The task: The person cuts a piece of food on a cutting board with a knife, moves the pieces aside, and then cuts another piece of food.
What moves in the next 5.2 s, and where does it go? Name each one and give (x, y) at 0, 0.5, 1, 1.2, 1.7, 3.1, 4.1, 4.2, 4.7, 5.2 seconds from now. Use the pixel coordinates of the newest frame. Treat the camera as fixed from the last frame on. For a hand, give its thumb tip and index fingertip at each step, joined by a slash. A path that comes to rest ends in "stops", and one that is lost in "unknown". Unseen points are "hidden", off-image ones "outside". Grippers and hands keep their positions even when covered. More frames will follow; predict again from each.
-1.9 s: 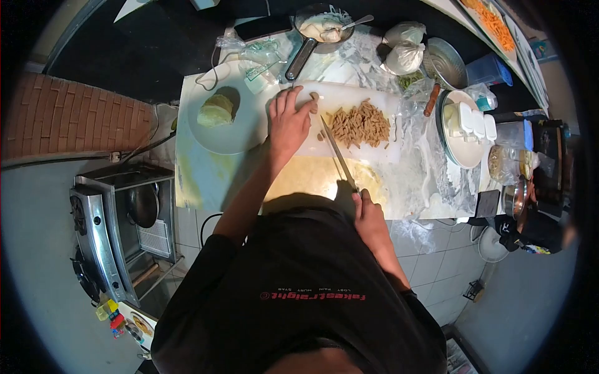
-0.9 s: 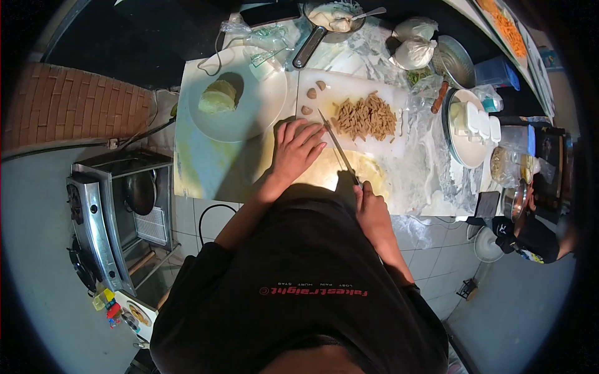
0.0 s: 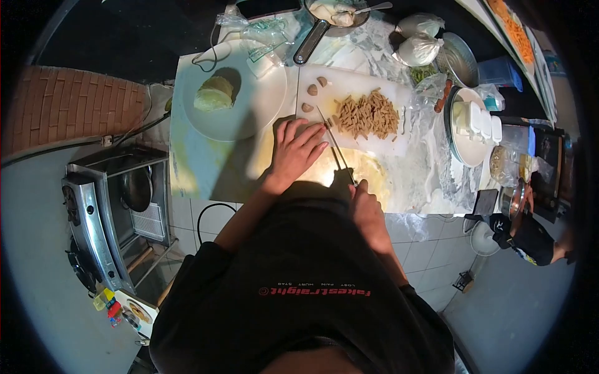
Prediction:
kitchen knife with dark handle: (340, 151) (339, 150) (339, 152) (345, 159) (359, 152) (346, 149) (342, 147) (342, 148) (339, 148) (345, 145)
left hand: (323, 145)/(322, 129) (323, 138)/(321, 124) (320, 127)/(319, 121) (317, 126)/(317, 117) (329, 127)/(329, 116) (322, 126)/(321, 118) (326, 142)/(326, 128) stops
right hand: (350, 186)/(360, 192) (350, 182)/(352, 187) (353, 185)/(357, 188) (361, 194)/(361, 191) (369, 188)/(369, 190) (357, 182)/(360, 186) (354, 182)/(360, 184) stops

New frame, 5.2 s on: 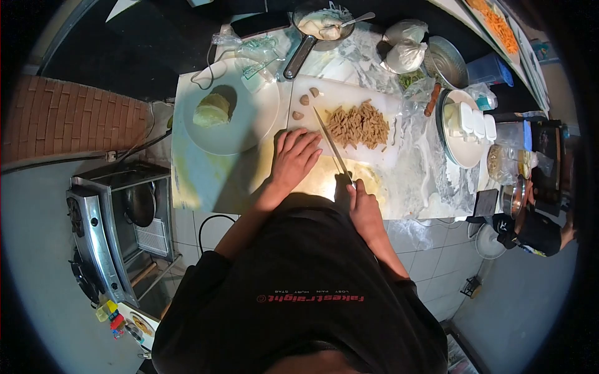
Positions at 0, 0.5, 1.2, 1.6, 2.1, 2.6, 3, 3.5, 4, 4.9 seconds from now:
brown meatball slice: hidden hidden hidden hidden (305, 132) (309, 133) (309, 132) (315, 134) stops
left hand: (319, 152)/(318, 138) (320, 153)/(319, 137) (319, 154)/(319, 137) (322, 152)/(323, 138) (301, 141)/(301, 130) (309, 138)/(309, 129) (305, 138)/(306, 132) (312, 135)/(312, 129) (316, 141)/(314, 133) (314, 140)/(312, 133)
right hand: (349, 187)/(355, 188) (347, 187)/(353, 190) (349, 181)/(358, 181) (356, 185)/(364, 187) (348, 186)/(355, 185) (346, 186)/(351, 186) (345, 186)/(348, 183) (348, 186)/(352, 186) (343, 185)/(348, 188) (338, 182)/(346, 179)

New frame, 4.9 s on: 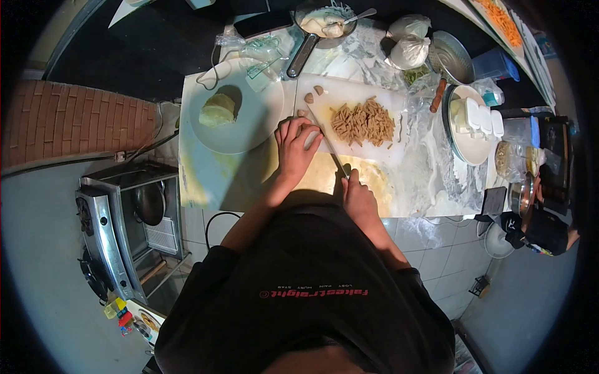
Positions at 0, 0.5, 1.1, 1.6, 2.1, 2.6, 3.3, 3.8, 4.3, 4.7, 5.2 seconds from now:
left hand: (320, 138)/(317, 131) (320, 138)/(317, 131) (320, 138)/(317, 132) (320, 138)/(317, 132) (320, 138)/(317, 131) (319, 138)/(317, 132) (300, 137)/(301, 133) (314, 138)/(312, 133) (319, 139)/(317, 132) stops

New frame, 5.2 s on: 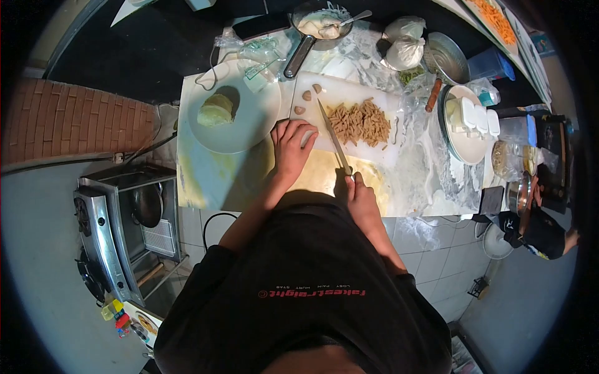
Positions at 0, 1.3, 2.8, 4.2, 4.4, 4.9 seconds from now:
kitchen knife with dark handle: (338, 148) (331, 154) (328, 150) (325, 154) (340, 152) (329, 151)
left hand: (315, 136)/(314, 131) (306, 133)/(308, 126) (312, 132)/(310, 129) (295, 120)/(296, 113) (298, 113)/(297, 103) (300, 127)/(298, 118)

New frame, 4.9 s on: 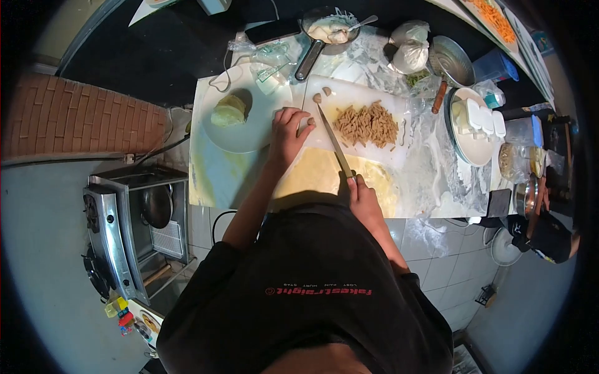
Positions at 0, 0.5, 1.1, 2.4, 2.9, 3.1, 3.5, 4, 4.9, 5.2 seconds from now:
kitchen knife with dark handle: (339, 151) (332, 148) (332, 149) (332, 142) (331, 146) (331, 147) (329, 147) stops
right hand: (349, 180)/(353, 182) (344, 178)/(348, 178) (345, 177)/(350, 179) (344, 162)/(349, 161) (344, 173)/(351, 172) (343, 174)/(349, 172) (338, 173)/(346, 172) (340, 162)/(344, 163) (337, 173)/(346, 172) (335, 170)/(345, 170)

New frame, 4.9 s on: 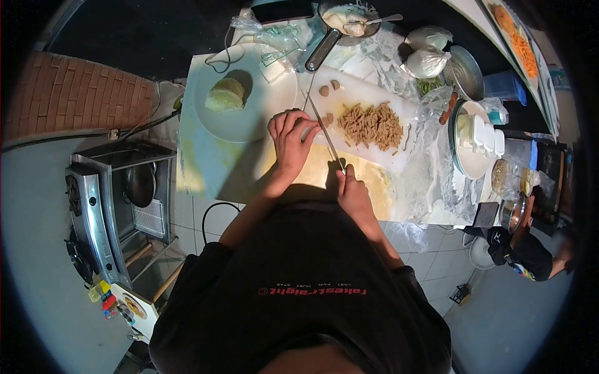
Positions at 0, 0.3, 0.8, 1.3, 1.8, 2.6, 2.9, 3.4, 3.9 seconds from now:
kitchen knife with dark handle: (330, 142) (329, 141) (332, 137) (347, 138) (350, 141) (350, 141) (350, 144) (345, 149) (344, 148)
brown meatball chunk: (318, 124) (318, 125) (318, 124) (319, 125) (330, 120) (334, 119) (335, 126) stops
left hand: (318, 131)/(316, 124) (318, 130)/(315, 125) (318, 129)/(314, 124) (318, 129)/(314, 124) (328, 126)/(327, 114) (330, 126)/(338, 112) (328, 131)/(335, 117) (328, 132)/(329, 119) (331, 136)/(334, 122)
right hand: (337, 173)/(346, 172) (335, 170)/(344, 169) (343, 162)/(345, 160) (355, 168)/(358, 168) (357, 169)/(360, 172) (358, 173)/(360, 176) (358, 176)/(360, 179) (355, 179)/(357, 183) (352, 177)/(354, 178)

